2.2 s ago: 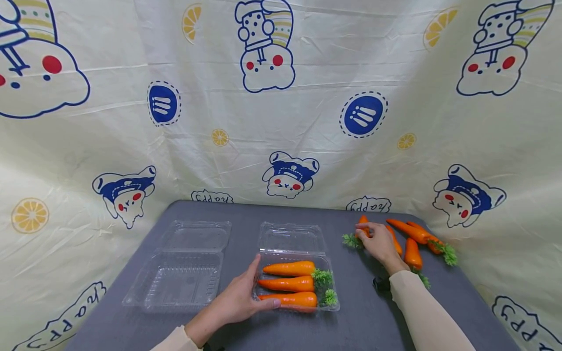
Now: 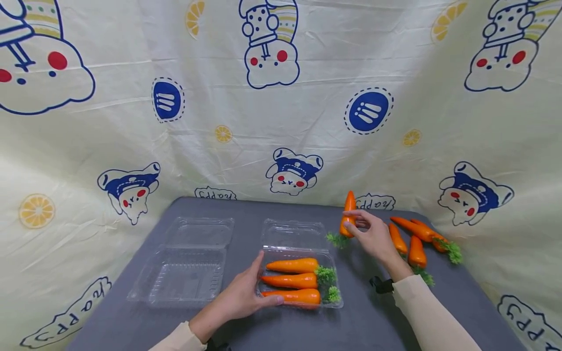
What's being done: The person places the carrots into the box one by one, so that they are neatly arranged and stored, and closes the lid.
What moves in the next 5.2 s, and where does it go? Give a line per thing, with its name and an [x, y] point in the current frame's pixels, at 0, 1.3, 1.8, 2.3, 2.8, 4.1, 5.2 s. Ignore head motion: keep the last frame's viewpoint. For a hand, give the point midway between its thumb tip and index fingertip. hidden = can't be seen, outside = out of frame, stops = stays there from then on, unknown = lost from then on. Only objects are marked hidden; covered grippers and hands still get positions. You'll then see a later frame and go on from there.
orange carrot with green leaves: [349, 215] [320, 233] [313, 244] [312, 253] [310, 260] [301, 277] [295, 280]
right hand: [352, 217] [327, 228] [319, 243] [317, 251] [315, 262] [316, 279] [318, 268]

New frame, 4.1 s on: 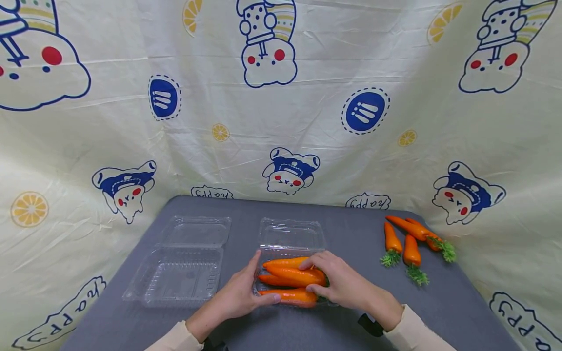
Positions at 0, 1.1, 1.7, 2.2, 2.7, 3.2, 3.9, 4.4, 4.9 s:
clear plastic clamshell box: [294, 263] [294, 263] [294, 263] [294, 263] [294, 262] [295, 260] [295, 272] [294, 275] [294, 277]
left hand: [280, 269] [281, 270] [280, 269] [273, 250] [270, 248] [269, 247] [269, 249] [267, 261] [267, 273]
right hand: [313, 277] [315, 266] [338, 244] [338, 253] [338, 251] [338, 250] [339, 255] [342, 261] [344, 290]

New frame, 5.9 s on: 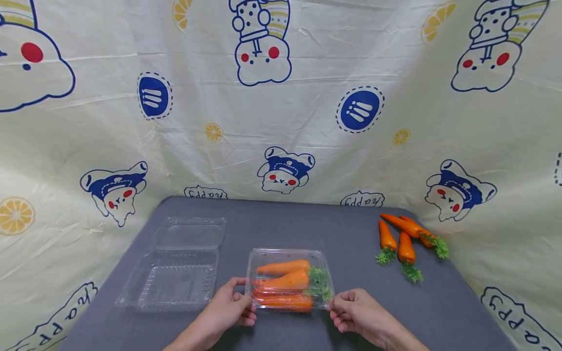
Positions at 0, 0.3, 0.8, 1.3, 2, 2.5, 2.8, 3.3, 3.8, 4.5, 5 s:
clear plastic clamshell box: [289, 280] [290, 279] [294, 277] [295, 275] [305, 258] [315, 236] [320, 226] [323, 216] [325, 211] [325, 211] [330, 213]
orange carrot with green leaves: [287, 282] [288, 281] [291, 278] [292, 276] [303, 260] [313, 238] [318, 228] [321, 218] [323, 214] stops
left hand: [264, 287] [265, 287] [266, 282] [283, 282] [298, 264] [311, 241] [317, 233] [322, 227] [324, 222] [322, 221] [299, 219]
right hand: [335, 305] [336, 304] [344, 285] [311, 290] [324, 271] [332, 246] [335, 234] [339, 222] [342, 216] stops

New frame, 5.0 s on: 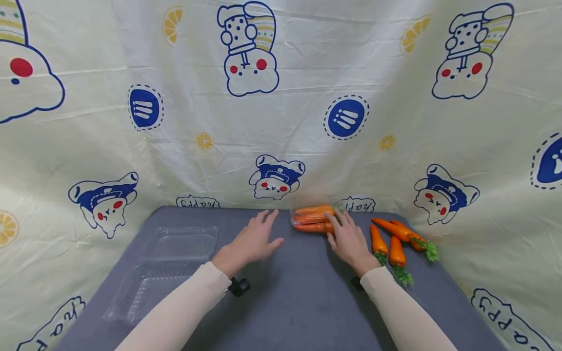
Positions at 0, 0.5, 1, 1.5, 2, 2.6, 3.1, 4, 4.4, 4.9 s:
clear plastic clamshell box: [168, 275] [168, 275] [168, 275] [177, 274] [195, 274] [223, 273] [243, 272] [277, 277] [283, 278] [282, 279]
left hand: [290, 225] [229, 238] [165, 260] [163, 269] [179, 271] [212, 273] [235, 275] [266, 282] stops
right hand: [336, 222] [331, 227] [306, 243] [262, 273] [242, 291] [264, 289] [285, 284] [320, 285] [323, 277] [348, 252]

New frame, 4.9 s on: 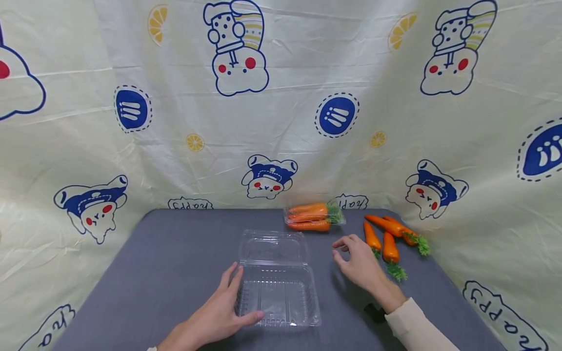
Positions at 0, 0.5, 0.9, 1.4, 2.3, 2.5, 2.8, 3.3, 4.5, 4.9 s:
orange carrot with green leaves: [371, 238] [371, 238] [370, 233] [367, 234] [368, 233] [368, 231] [366, 229] [349, 224] [299, 255] [291, 270]
right hand: [342, 249] [370, 233] [376, 232] [373, 234] [374, 230] [375, 228] [372, 225] [357, 219] [305, 249] [296, 266]

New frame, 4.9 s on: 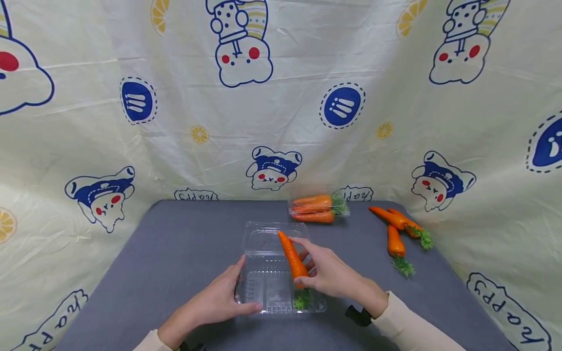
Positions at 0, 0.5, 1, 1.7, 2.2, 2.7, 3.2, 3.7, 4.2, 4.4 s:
orange carrot with green leaves: [294, 261] [283, 285] [276, 301] stops
right hand: [300, 257] [295, 286] [295, 301] [297, 294] [309, 269] [328, 247] [358, 235] [383, 232] [393, 234] [394, 236]

